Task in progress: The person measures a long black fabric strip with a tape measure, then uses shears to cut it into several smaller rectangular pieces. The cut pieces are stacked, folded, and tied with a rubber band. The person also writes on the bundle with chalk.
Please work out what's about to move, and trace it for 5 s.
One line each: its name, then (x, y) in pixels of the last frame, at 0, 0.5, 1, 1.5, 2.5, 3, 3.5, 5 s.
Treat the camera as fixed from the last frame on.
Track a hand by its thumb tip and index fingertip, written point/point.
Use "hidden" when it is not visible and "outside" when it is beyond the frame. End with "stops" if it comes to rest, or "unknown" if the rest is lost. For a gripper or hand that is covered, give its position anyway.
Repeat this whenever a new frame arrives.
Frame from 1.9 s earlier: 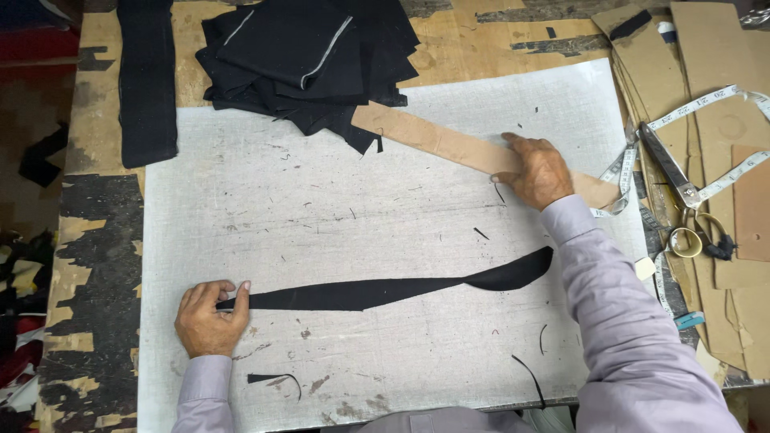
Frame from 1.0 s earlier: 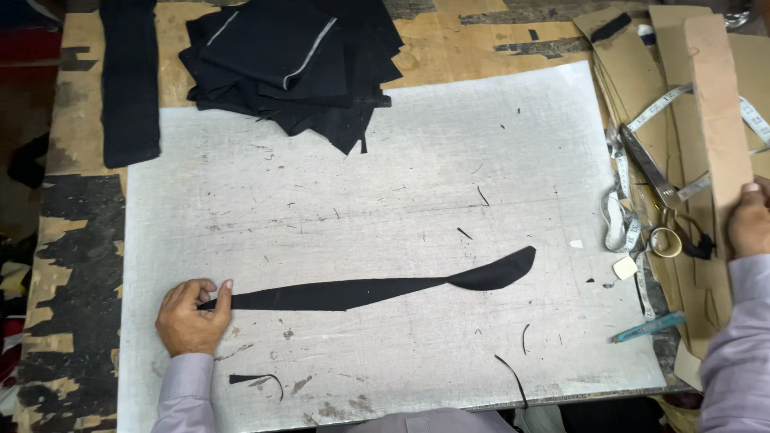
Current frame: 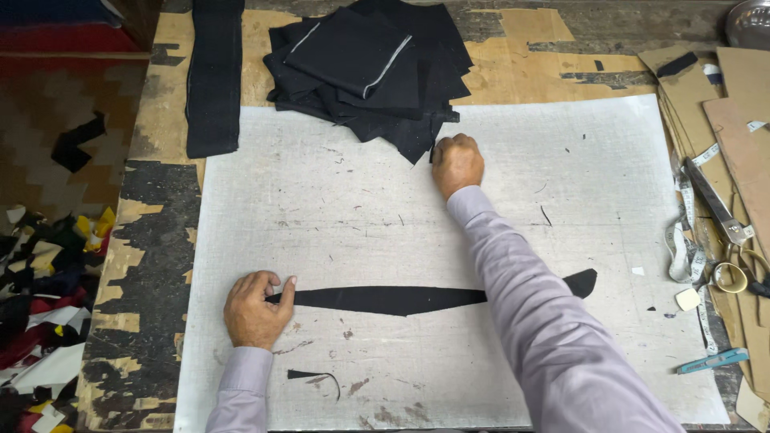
narrow black fabric strip: (421, 300) (419, 299) (432, 304) (496, 215) (609, 184) stops
stack of black fabric pieces: (367, 78) (367, 78) (367, 78) (367, 78) (364, 37) (178, 233) (282, 244) (301, 253)
left hand: (296, 274)/(279, 281) (297, 277)/(280, 281) (312, 289)/(292, 303) (369, 218)/(373, 213) (306, 37)/(327, 34) (264, 199)/(251, 179) (329, 276)/(315, 236) (372, 262)/(344, 229)
right hand: (426, 138)/(433, 134) (423, 138)/(432, 132) (500, 310)/(499, 295) (511, 223)/(513, 222) (353, 64)/(366, 51) (323, 244)/(311, 217) (414, 353)/(409, 350) (547, 321)/(551, 305)

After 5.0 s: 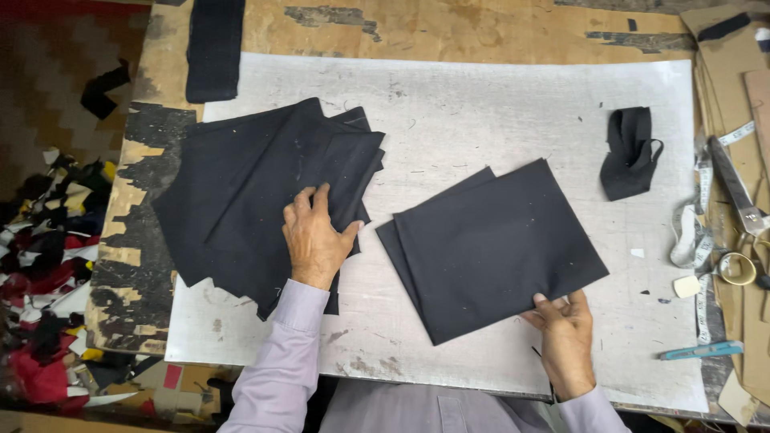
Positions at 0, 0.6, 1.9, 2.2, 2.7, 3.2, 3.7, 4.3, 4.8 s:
stack of black fabric pieces: (289, 204) (287, 204) (285, 199) (285, 199) (288, 195) (289, 202) (269, 213) (256, 191) (256, 191)
folded black fabric squares: (493, 249) (492, 253) (477, 224) (484, 210) stops
small black fabric piece: hidden hidden (350, 154) (492, 277) (636, 176) (625, 168) stops
left hand: (360, 220)/(333, 185) (340, 230)/(319, 192) (335, 167)/(342, 145) (473, 283)/(474, 272) (348, 246)/(333, 219) (283, 218)/(278, 218) (142, 151)/(146, 155) (322, 231)/(317, 213) (330, 209)/(328, 183)
right hand: (533, 295)/(540, 279) (522, 299)/(526, 292) (528, 247)/(553, 224) (525, 270)/(520, 252) (626, 155)/(628, 140) (423, 264)/(417, 246) (383, 268)/(379, 255) (405, 262)/(400, 237) (498, 226)/(513, 195)

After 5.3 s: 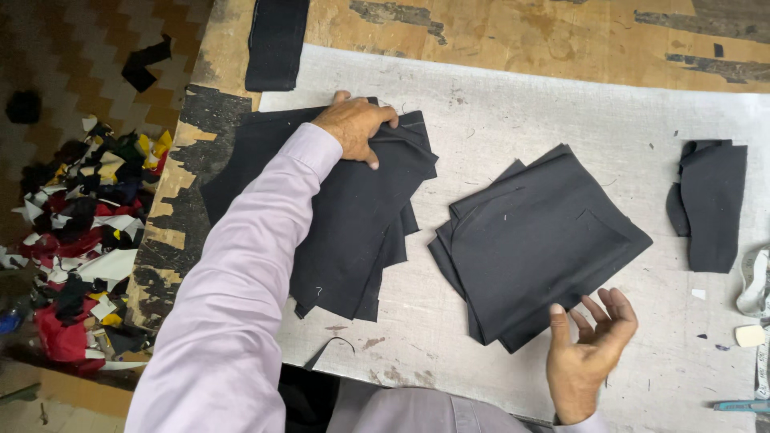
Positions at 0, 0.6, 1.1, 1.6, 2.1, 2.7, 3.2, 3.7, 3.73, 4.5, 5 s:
stack of black fabric pieces: (355, 216) (336, 279) (529, 254) (533, 243) (533, 243) (544, 256) (402, 144) (364, 168) stops
large black fabric panel: (241, 162) (241, 162) (241, 162) (241, 162) (294, 189) (288, 190) (132, 278) (429, 266) (450, 256) (516, 236) (539, 211)
left hand: (376, 165)/(390, 130) (455, 168)/(454, 146) (465, 313)/(448, 286) (329, 264)/(305, 251) (406, 198)/(367, 174) (385, 189)/(371, 179) (133, 333)/(131, 265) (395, 310)/(407, 240) (417, 298)/(430, 229) (397, 359)/(402, 304) (378, 293)/(393, 267)
right hand: (551, 310)/(605, 291) (544, 252)/(562, 223) (502, 200)/(499, 170) (398, 168)/(404, 160) (615, 247)/(684, 242) (559, 246)/(567, 235) (425, 145)/(438, 110) (510, 257)/(464, 238) (537, 247)/(496, 205) (547, 169)/(569, 139) (671, 153)/(667, 127)

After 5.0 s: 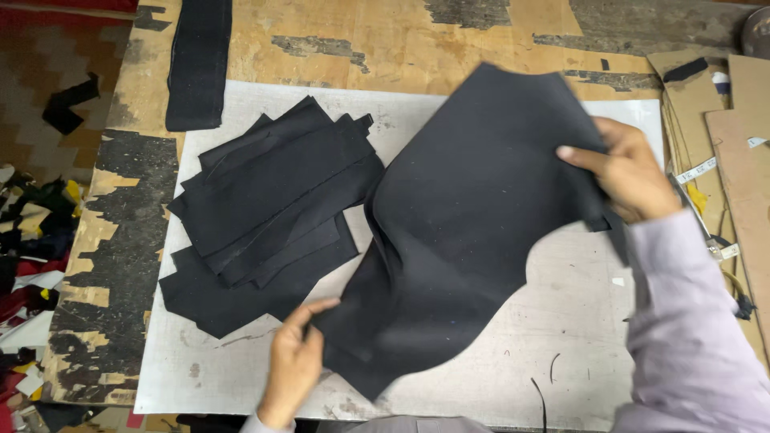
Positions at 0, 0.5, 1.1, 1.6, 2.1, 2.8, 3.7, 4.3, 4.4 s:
stack of black fabric pieces: (274, 198) (274, 198) (274, 198) (223, 214) (183, 208) (215, 203) (195, 263) (523, 333) (529, 331)
large black fabric panel: (463, 223) (484, 221) (446, 167) stops
left hand: (321, 322)/(333, 293) (469, 56)/(452, 24) (402, 358)/(406, 331) (276, 327)/(274, 310) (277, 273)/(272, 274) (288, 277)/(280, 274) (294, 251)/(307, 222) (488, 369)/(505, 305) (493, 367)/(504, 304)
right hand: (565, 159)/(560, 136) (514, 367)/(521, 339) (469, 393)/(471, 384) (349, 213)/(286, 172) (342, 223)/(290, 181) (329, 226)/(295, 190) (340, 291)/(337, 259) (484, 409)/(469, 407) (545, 348)/(544, 326)

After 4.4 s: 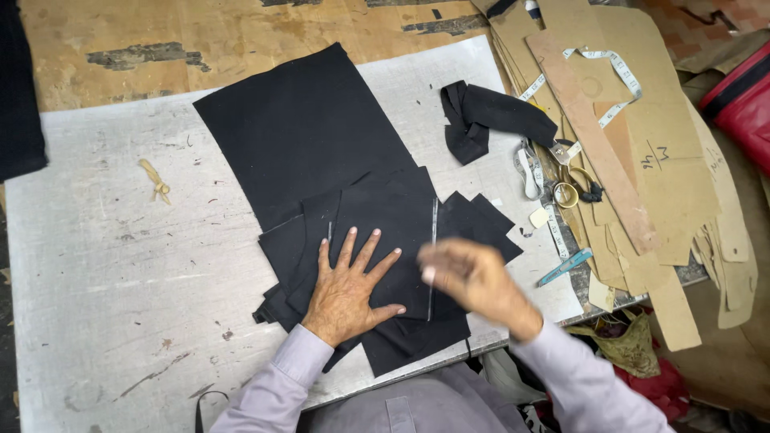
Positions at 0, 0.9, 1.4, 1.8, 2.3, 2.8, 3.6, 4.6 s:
stack of black fabric pieces: (385, 259) (372, 255) (353, 237) (309, 232) (292, 256) (292, 256) (384, 254) (375, 247)
long folded black fabric band: (17, 96) (17, 96) outside outside (191, 239) (379, 303) (380, 275) (379, 262)
left hand: (403, 313)/(397, 251) (345, 306)/(333, 298) (9, 112)/outside (38, 125)/outside (175, 244)/(146, 201) (295, 424)/(301, 338) (394, 385)/(385, 296) (373, 310)/(369, 286)
right hand: (429, 275)/(427, 257) (375, 308)/(359, 246) (381, 275)/(373, 238) (356, 293)/(364, 243) (345, 291)/(288, 304) (451, 225)/(421, 203) (431, 348)/(426, 329) (412, 277)/(413, 275)

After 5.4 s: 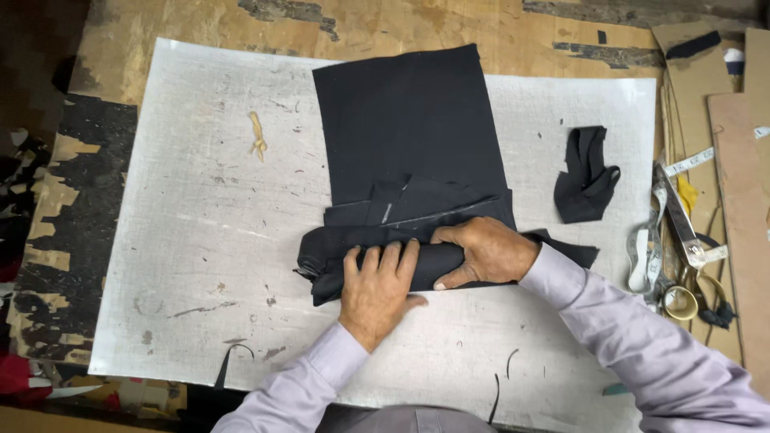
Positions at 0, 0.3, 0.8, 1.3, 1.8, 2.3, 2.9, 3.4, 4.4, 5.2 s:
narrow black fabric strip: (585, 177) (585, 177) (585, 177) (585, 177) (585, 177) (593, 174) (393, 247) (333, 272) (376, 282) (375, 276)
stack of black fabric pieces: (421, 247) (433, 217) (438, 156) (400, 44) (456, 132) (675, 396) (577, 357) (347, 294) (325, 321) (340, 301)
large black fabric panel: (409, 132) (411, 129) (407, 115) (410, 74) (442, 180) (655, 398) (571, 343) (396, 263) (373, 281) (376, 278)
left hand: (430, 289)/(412, 242) (417, 274)/(401, 223) (408, 218)/(392, 158) (404, 121)/(395, 111) (452, 186)/(451, 148) (609, 199)/(606, 171) (288, 243)/(286, 234) (263, 303)/(260, 286) (394, 292)/(398, 269) (329, 264)/(355, 275)
right hand: (438, 290)/(436, 246) (436, 274)/(439, 213) (419, 232)/(407, 149) (402, 109)/(391, 31) (473, 221)/(478, 137) outside/(635, 403) (574, 377)/(561, 337) (361, 308)/(401, 243) (377, 301)/(379, 287) (410, 277)/(410, 265)

